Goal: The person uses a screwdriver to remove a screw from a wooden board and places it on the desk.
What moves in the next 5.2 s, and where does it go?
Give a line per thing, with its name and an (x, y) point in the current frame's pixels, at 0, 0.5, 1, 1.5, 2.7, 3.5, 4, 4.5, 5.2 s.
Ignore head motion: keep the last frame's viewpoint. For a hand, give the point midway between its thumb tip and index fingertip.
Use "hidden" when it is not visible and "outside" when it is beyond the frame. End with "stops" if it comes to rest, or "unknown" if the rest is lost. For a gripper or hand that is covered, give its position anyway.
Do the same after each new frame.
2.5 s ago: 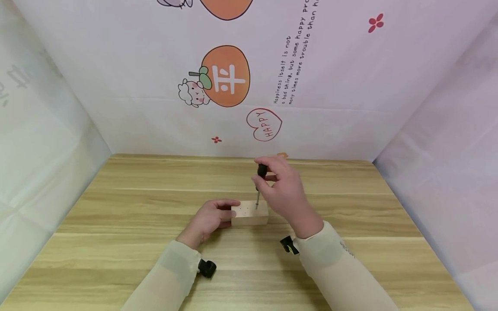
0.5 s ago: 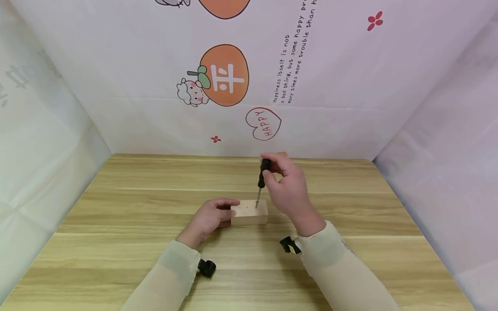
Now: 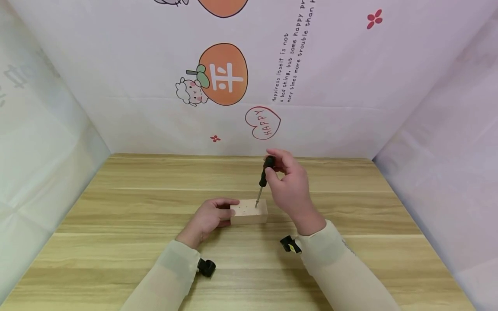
black-handled screwdriver: (264, 178) (264, 178) (265, 179) (265, 178) (269, 178) (336, 208) (329, 219) stops
right hand: (270, 160) (269, 161) (270, 162) (270, 162) (277, 158) (338, 186) (326, 197) stops

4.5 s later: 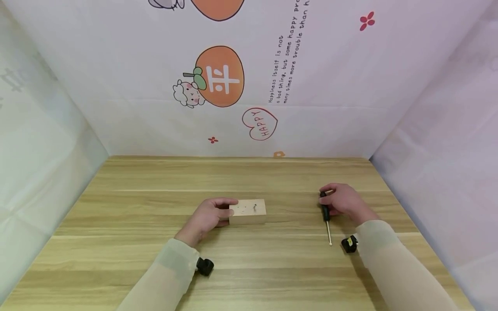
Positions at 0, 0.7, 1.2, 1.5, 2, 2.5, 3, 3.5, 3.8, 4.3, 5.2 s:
left hand: (241, 207) (242, 207) (241, 207) (241, 207) (241, 207) (241, 207) (241, 207) (252, 198) (262, 202) (264, 203) (260, 194)
right hand: (323, 196) (323, 198) (335, 161) (298, 184) (272, 204) (265, 207) stops

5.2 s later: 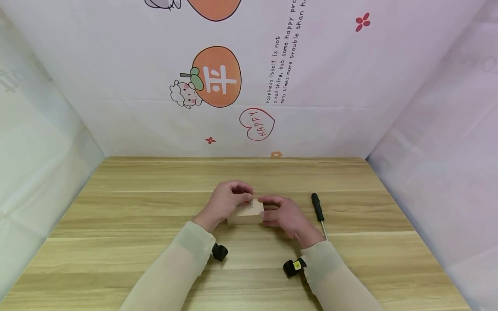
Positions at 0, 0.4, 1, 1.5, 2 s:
small metal screw: (251, 203) (240, 205) (203, 218) (202, 226) (207, 231)
left hand: (257, 194) (246, 193) (209, 211) (208, 218) (207, 221)

